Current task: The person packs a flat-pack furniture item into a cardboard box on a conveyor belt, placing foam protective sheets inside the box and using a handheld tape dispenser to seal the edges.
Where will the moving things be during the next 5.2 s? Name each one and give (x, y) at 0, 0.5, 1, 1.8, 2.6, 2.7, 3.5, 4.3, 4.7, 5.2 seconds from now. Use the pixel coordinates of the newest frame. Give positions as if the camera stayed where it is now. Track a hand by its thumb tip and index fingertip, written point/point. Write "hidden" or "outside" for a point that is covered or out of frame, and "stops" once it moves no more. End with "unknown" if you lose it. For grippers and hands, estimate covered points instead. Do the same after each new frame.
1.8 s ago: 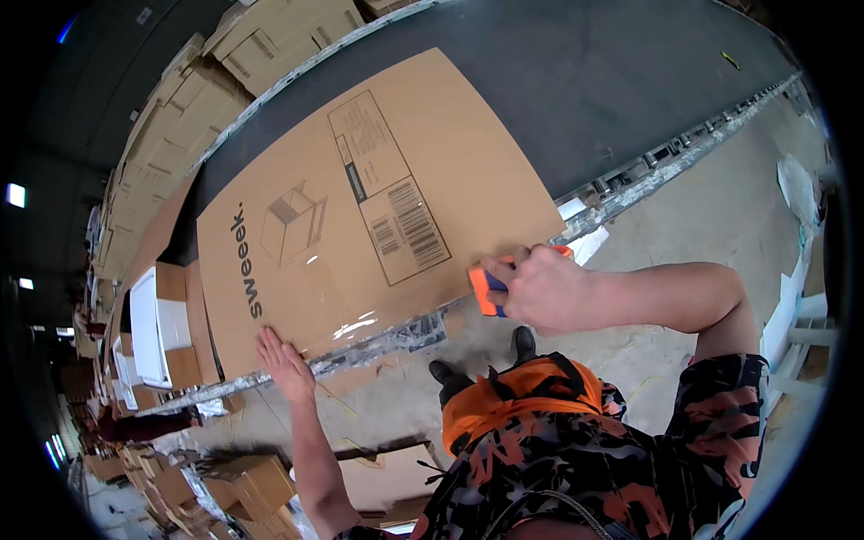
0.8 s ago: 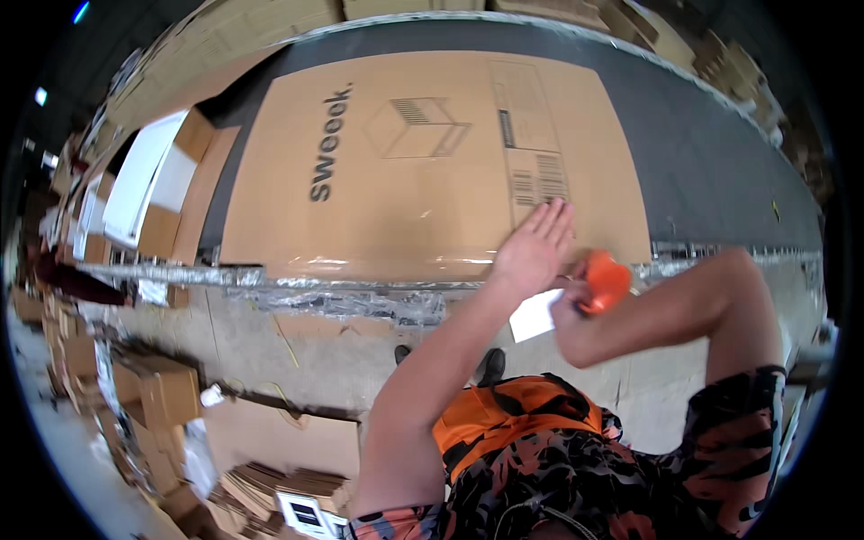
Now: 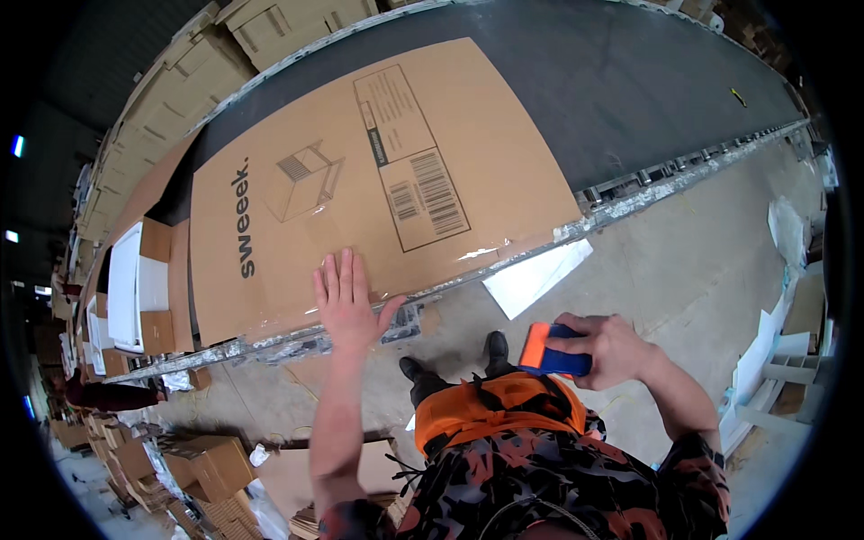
closed brown sweeek cardboard box: (367, 189) (368, 195) (395, 166) (369, 178) (420, 173) (425, 177) (449, 197) (455, 181) (468, 177) (446, 164)
orange and blue tape dispenser: (556, 351) (577, 332) (366, 154) (440, 175) stops
left hand: (398, 301)/(354, 257) (252, 315)/(237, 322) (249, 207)/(238, 193) (402, 263)/(389, 240) (368, 270)/(312, 267) (374, 273)/(318, 269) (432, 326)/(384, 297) (473, 306)/(481, 245) (489, 309)/(499, 251) (543, 271)/(546, 218)
right hand: (578, 380)/(550, 352) (586, 359)/(571, 307) (372, 156)/(378, 132) (487, 107)/(493, 112) (573, 229)/(577, 230) (580, 232)/(584, 232) (534, 269)/(529, 247) (608, 269)/(585, 276) (604, 266)/(610, 248) (593, 215)/(592, 193)

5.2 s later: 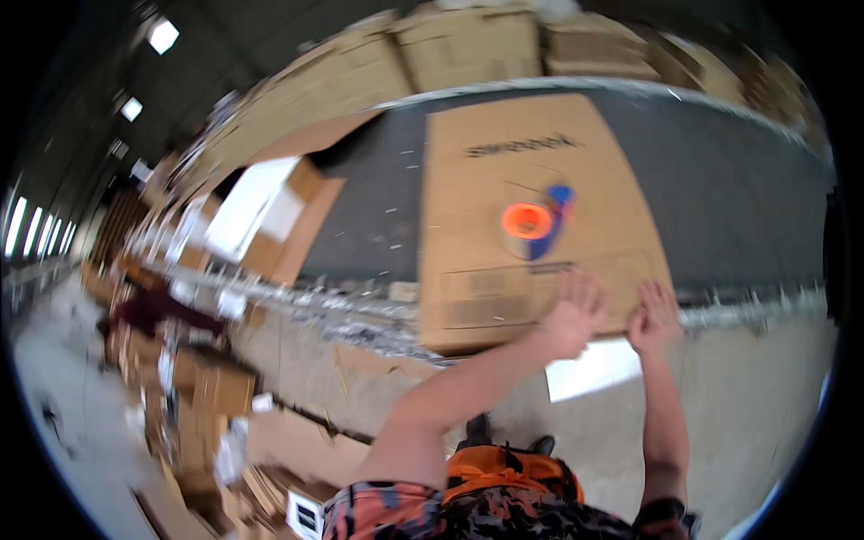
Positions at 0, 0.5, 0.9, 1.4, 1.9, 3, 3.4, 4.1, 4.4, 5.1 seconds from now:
closed brown sweeek cardboard box: (533, 223) (541, 215) (539, 217) (540, 230) (579, 230) stops
orange and blue tape dispenser: (537, 223) (572, 217) (644, 278) (628, 343) (621, 408) (692, 319) (541, 319) (600, 399) (734, 332) (612, 372)
left hand: (580, 345)/(599, 297) (609, 336)/(624, 291) (613, 333)/(620, 273) (589, 330)/(603, 275) (601, 336)/(616, 270) (505, 354)/(500, 299) (521, 354)/(517, 293) (500, 357)/(535, 351) (481, 356)/(519, 352) (622, 371)/(639, 360)
right hand: (641, 307)/(646, 286) (583, 215)/(581, 204) (666, 259)/(666, 231) (621, 361)/(624, 348) (609, 414)/(624, 392) (671, 322)/(699, 299) (541, 318)/(554, 302) (601, 406)/(602, 384) (724, 346)/(719, 331) (605, 386)/(618, 358)

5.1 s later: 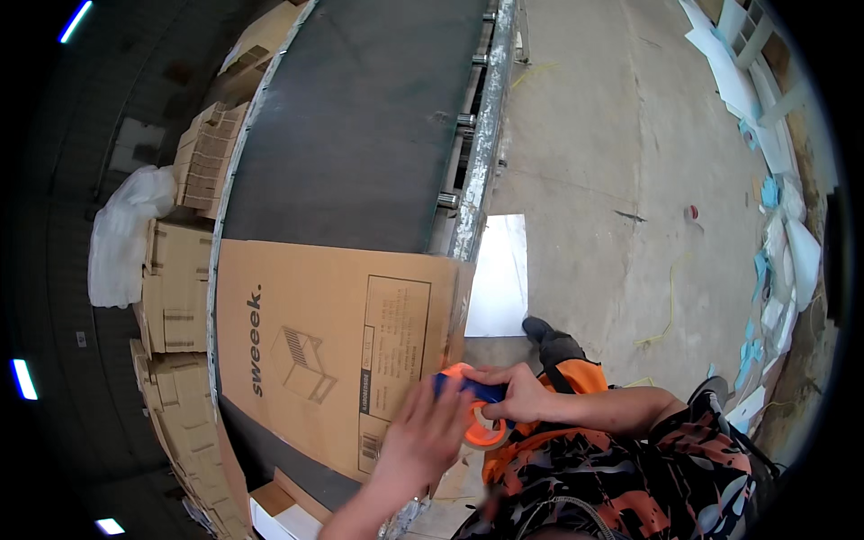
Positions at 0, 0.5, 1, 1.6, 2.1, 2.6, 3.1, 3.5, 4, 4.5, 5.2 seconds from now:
orange and blue tape dispenser: (475, 402) (472, 401) (449, 491) (396, 453) (452, 455) (437, 458) (428, 456) (460, 447) (609, 368) (656, 281) (501, 181)
left hand: (468, 422)/(466, 395) (474, 280)/(460, 277) (451, 419)/(449, 396) (434, 453)/(449, 427) (437, 462)/(434, 424) (427, 447)/(432, 430) (434, 443)/(434, 425) (432, 445)/(433, 421) (438, 372)/(419, 340) (468, 208)/(421, 186) (501, 232)/(422, 186)
right hand: (486, 415)/(466, 380) (483, 410)/(471, 370) (457, 500)/(454, 468) (404, 473)/(398, 453) (458, 465)/(456, 435) (438, 465)/(432, 442) (427, 470)/(426, 443) (462, 459)/(454, 436) (607, 381)/(615, 353) (654, 296)/(659, 263) (512, 180)/(478, 164)

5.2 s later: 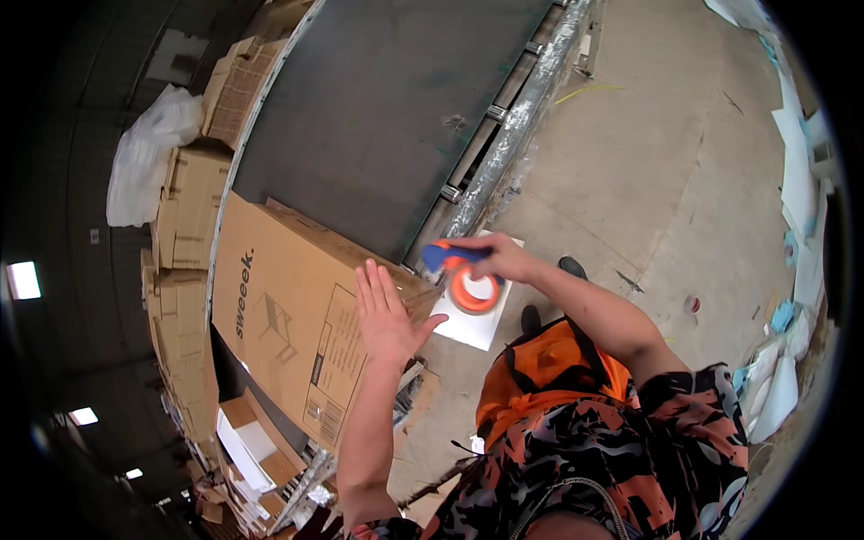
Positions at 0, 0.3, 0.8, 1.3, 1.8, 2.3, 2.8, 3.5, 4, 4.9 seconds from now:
closed brown sweeek cardboard box: (304, 324) (304, 324) (304, 324) (304, 324) (304, 324) (304, 324) (311, 287) (299, 277) (295, 236) (311, 197)
orange and blue tape dispenser: (462, 273) (457, 301) (494, 305) (497, 315) (504, 318) (418, 217) (395, 182) (294, 276) (289, 275) (289, 166)
left hand: (439, 326)/(374, 273) (440, 322)/(379, 277) (438, 305)/(392, 271) (455, 285)/(410, 256) (451, 256)/(405, 228) (316, 383)/(295, 397) (349, 386)/(344, 378) (421, 350)/(410, 341) (348, 365)/(351, 360) (448, 339)/(440, 323)
right hand: (472, 277)/(448, 244) (473, 310)/(433, 297) (507, 312)/(473, 298) (506, 306)/(470, 292) (532, 310)/(490, 286) (438, 200)/(422, 187) (405, 166)/(387, 157) (308, 261)/(293, 248) (397, 231)/(387, 206) (305, 170)/(291, 147)

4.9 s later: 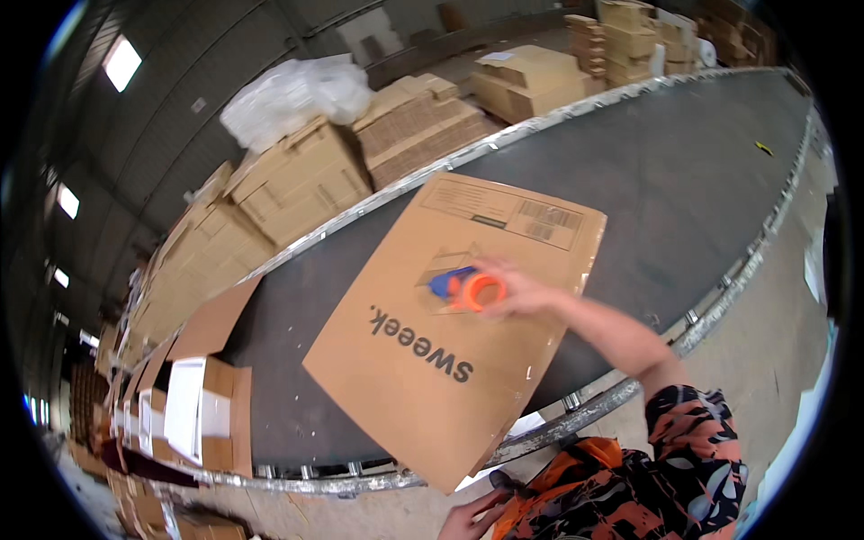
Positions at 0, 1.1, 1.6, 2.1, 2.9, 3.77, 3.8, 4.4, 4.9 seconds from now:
closed brown sweeek cardboard box: (452, 317) (477, 295) (493, 351) (501, 369) (516, 367) (512, 349) (518, 347) (505, 335) (503, 335)
orange and blue tape dispenser: (468, 288) (485, 365) (485, 365) (485, 365) (485, 365) (485, 365) (485, 365) (512, 343) (625, 282)
left hand: (499, 507)/(496, 491) (353, 291)/(346, 312) (369, 401)/(360, 418) (378, 448)/(376, 447) (516, 444)/(530, 404) (538, 435)/(542, 397) (540, 434)/(545, 395) (581, 409)/(592, 364) (598, 393)/(598, 341)
right hand: (478, 302)/(470, 262) (529, 321)/(564, 299) (554, 314)/(565, 281) (584, 428)/(568, 402) (616, 414)/(629, 398) (617, 375)/(620, 356) (619, 371)/(621, 355) (519, 324)/(510, 312) (637, 265)/(620, 228)

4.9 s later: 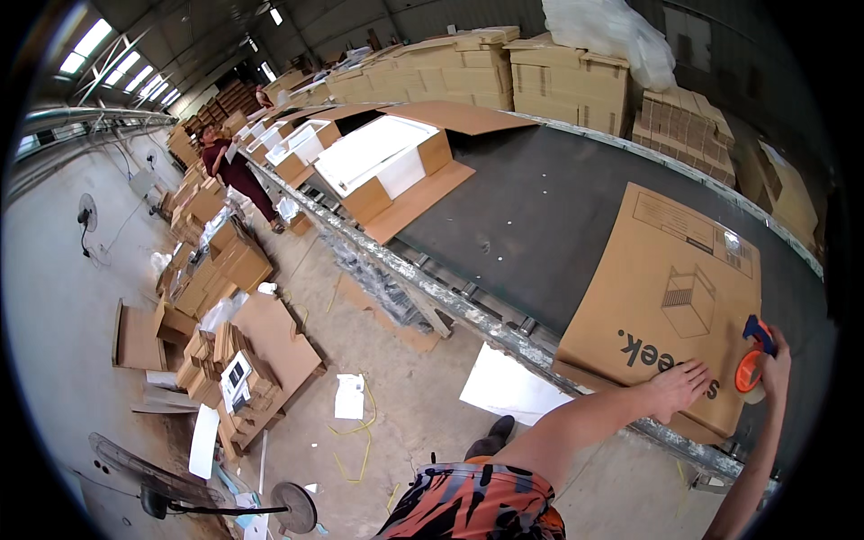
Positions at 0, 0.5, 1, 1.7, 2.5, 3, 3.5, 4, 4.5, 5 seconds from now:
closed brown sweeek cardboard box: (671, 308) (678, 305) (698, 322) (698, 322) (698, 322) (698, 322) (698, 322) (698, 322) hidden hidden
orange and blue tape dispenser: (753, 358) (695, 465) (662, 449) (595, 517) (629, 380) (596, 418) (722, 381) (747, 416) hidden hidden
left hand: (667, 418)/(707, 379) (666, 407)/(706, 374) (659, 408)/(702, 370) (648, 405)/(687, 362) (601, 387)/(633, 333) (601, 382)/(633, 348) (598, 373)/(621, 338) (706, 467)/(741, 413) unknown
right hand: (764, 359)/(774, 329) (694, 465)/(701, 457) (633, 462)/(646, 449) (583, 518)/(606, 510) (626, 414)/(637, 403) (582, 438)/(594, 430) (702, 368)/(707, 371) outside outside outside

